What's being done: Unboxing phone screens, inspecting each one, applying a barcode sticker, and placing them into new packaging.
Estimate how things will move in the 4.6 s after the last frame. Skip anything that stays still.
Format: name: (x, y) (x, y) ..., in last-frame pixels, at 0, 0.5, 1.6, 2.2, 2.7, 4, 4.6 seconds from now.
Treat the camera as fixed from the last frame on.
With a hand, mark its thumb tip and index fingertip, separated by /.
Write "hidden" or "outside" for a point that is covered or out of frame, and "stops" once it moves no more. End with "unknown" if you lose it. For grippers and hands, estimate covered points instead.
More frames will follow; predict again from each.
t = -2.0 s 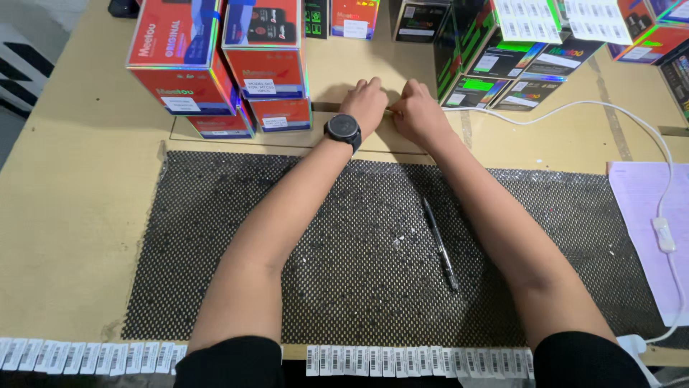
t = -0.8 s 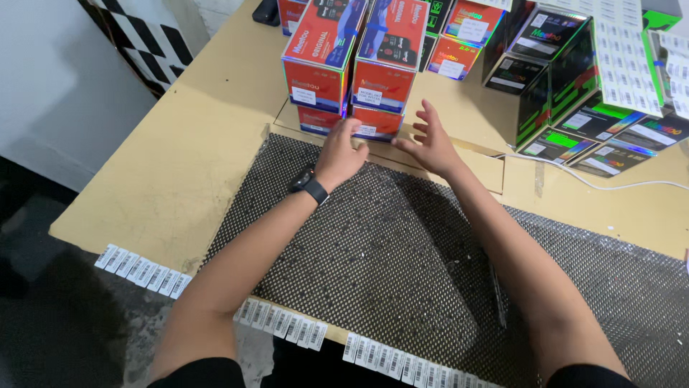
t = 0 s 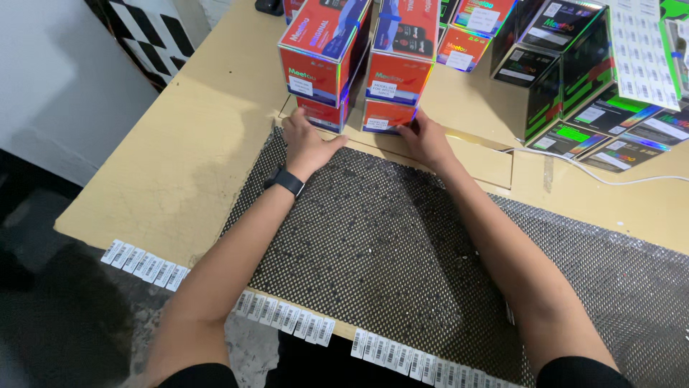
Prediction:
red Meetoo box: (323, 52) (325, 50) (181, 125) (208, 170) (194, 177) (387, 308) (458, 333)
red Meetoo box: (322, 112) (335, 117) (246, 176) (269, 199) (248, 207) stops
black pen: (509, 283) (509, 283) (509, 283) (509, 283) hidden (363, 175) (362, 176)
left hand: (346, 137)/(307, 110) (353, 94)/(280, 71) (217, 193)/(128, 147) (259, 236)/(164, 210) (234, 223)/(99, 214) (354, 364)/(334, 317) (420, 378)/(429, 310)
right hand: (391, 127)/(402, 118) (412, 163)/(408, 129) (410, 199)/(399, 180) (300, 187)/(294, 137) (345, 204)/(330, 172) (381, 169)/(389, 162) (477, 384)/(460, 278)

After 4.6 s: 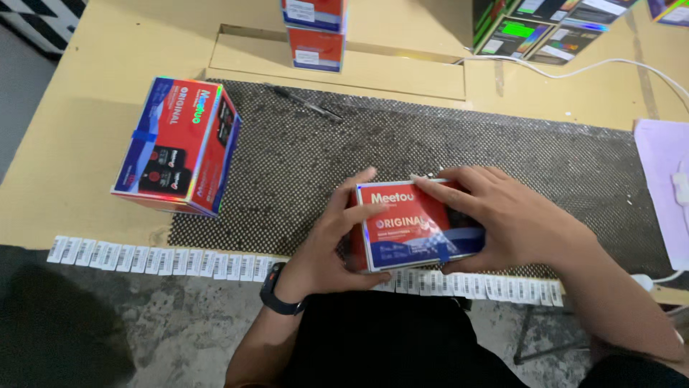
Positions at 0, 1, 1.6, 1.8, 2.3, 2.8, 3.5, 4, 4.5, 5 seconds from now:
red Meetoo box: (418, 224) (433, 201) (433, 200) (433, 199) (431, 202) (431, 206) (434, 206) (431, 204) (436, 210) (428, 196)
left hand: (390, 274)/(386, 208) (406, 251)/(409, 218) (403, 251)/(411, 219) (403, 251)/(410, 218) (404, 259)/(418, 226) (406, 263)/(415, 234) (402, 253)/(412, 232) (396, 256)/(411, 242) (403, 256)/(404, 239) (416, 182)/(423, 143)
right hand: (446, 272)/(416, 180) (424, 234)/(421, 211) (424, 229)/(427, 217) (437, 233)/(440, 229) (431, 225)/(432, 217) (457, 241)/(448, 245) (445, 239)/(429, 230) (423, 237)/(406, 166) (464, 172)/(437, 145) (472, 251)/(467, 218)

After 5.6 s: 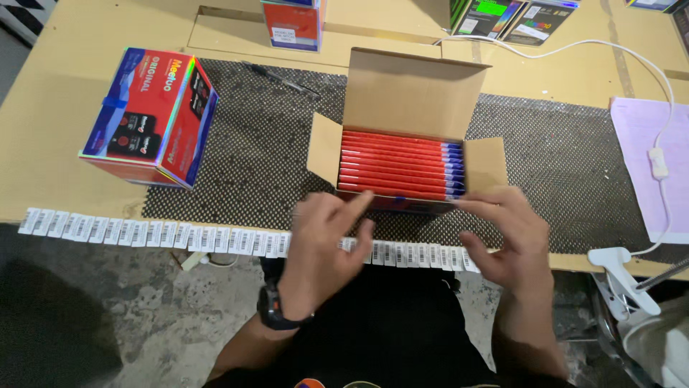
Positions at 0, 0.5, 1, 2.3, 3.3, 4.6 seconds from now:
red Meetoo box: (404, 160) (404, 160) (404, 160) (402, 166) (392, 166) (421, 100)
stack of red Meetoo pouches: (401, 166) (401, 166) (401, 166) (391, 175) (368, 175) (379, 214)
left hand: (370, 226)/(375, 197) (399, 241)/(403, 206) (381, 240)/(388, 218) (385, 254)/(396, 208) (364, 251)/(394, 209) (383, 147)/(377, 59)
right hand: (451, 232)/(453, 203) (399, 230)/(408, 192) (394, 225)/(401, 193) (404, 215)/(403, 147) (389, 202)/(388, 156) (471, 136)/(435, 104)

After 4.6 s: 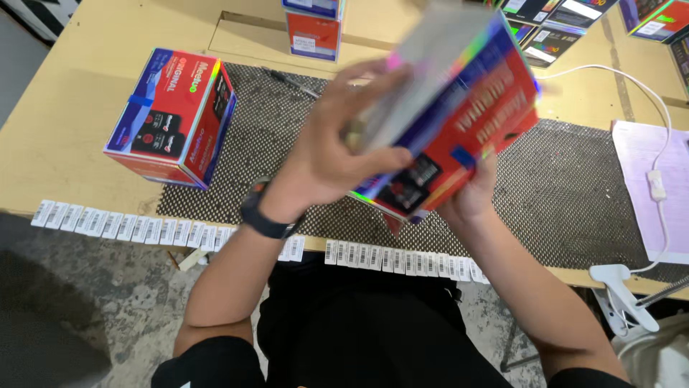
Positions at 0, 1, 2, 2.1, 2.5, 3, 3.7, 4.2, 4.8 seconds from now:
red Meetoo box: (447, 113) (258, 131) (247, 138) (249, 142) (245, 122) (242, 117) stops
stack of red Meetoo pouches: (396, 221) (339, 146) (313, 150) (312, 156) (310, 145) (306, 146) (305, 145) (304, 142) (305, 138)
left hand: (408, 156)/(405, 72) (203, 148)/(232, 126) (245, 213)/(252, 196) (246, 216)/(252, 201) (246, 196)/(245, 184) (251, 188)/(244, 185) (251, 196)/(232, 184) (253, 189)/(226, 178) (240, 173)/(220, 161)
right hand: (486, 149)/(450, 115) (341, 118)/(330, 129) (319, 154)/(323, 107) (316, 162)/(327, 113) (322, 182)/(326, 115) (323, 204)/(335, 116) (306, 213)/(339, 124) (301, 227)/(338, 118) (310, 164)/(343, 125)

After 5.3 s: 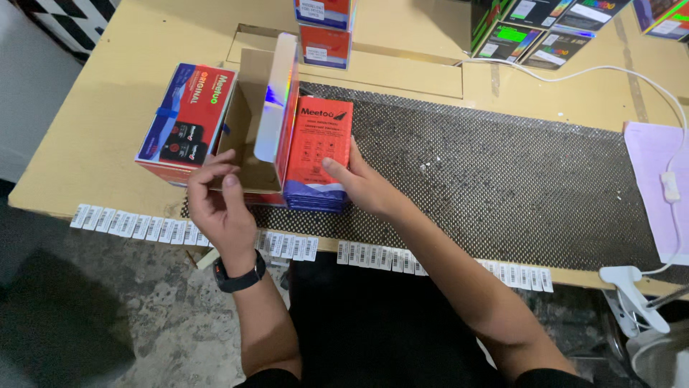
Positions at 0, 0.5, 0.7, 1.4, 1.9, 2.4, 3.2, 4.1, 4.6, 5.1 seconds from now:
red Meetoo bubble pouch: (321, 145) (313, 147) (333, 148) (452, 228) (440, 249) (421, 214) (392, 215) stops
phone screen with orange flex cable: hidden hidden hidden hidden hidden (542, 229) (430, 152) (418, 161) stops
left hand: (232, 173)/(230, 171) (218, 200)/(216, 179) (222, 247)/(212, 222) (443, 274)/(419, 175) (420, 269)/(426, 210) (412, 241)/(399, 189) (403, 201)/(433, 168) (408, 216)/(444, 182) (414, 210)/(445, 180) (412, 212)/(442, 183)
right hand: (307, 161)/(332, 128) (305, 165)/(337, 129) (338, 169)/(331, 171) (452, 275)/(446, 254) (487, 243)/(473, 240) (578, 248)/(565, 226) (475, 225)/(438, 237) (424, 235)/(407, 262) (410, 236)/(415, 250) (403, 241)/(410, 248)

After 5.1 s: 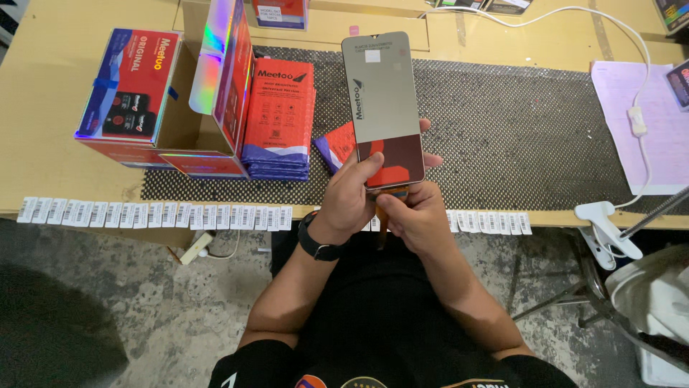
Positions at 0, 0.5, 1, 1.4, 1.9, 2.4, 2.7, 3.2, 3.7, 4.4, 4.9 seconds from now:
phone screen with orange flex cable: (382, 109) (368, 97) (353, 84) (386, 114) (395, 121) (401, 121) (417, 134) (390, 126) (403, 116) (447, 172) (468, 191)
left hand: (380, 156)/(408, 123) (367, 138)/(397, 108) (356, 119)/(374, 86) (382, 153)/(406, 126) (391, 166)/(417, 139) (388, 192)/(422, 149) (396, 215)/(408, 170) (393, 168)/(398, 147) (406, 178)/(397, 122) (430, 236)/(451, 181) (443, 250)/(464, 200)
right hand: (378, 196)/(385, 201) (365, 203)/(370, 203) (384, 253)/(390, 238) (398, 232)/(401, 216) (395, 233)/(396, 225) (399, 239)/(401, 234) (418, 197)/(417, 191) (377, 196)/(430, 129) (414, 198)/(427, 181) (472, 146)/(464, 150) (531, 121)/(448, 101)

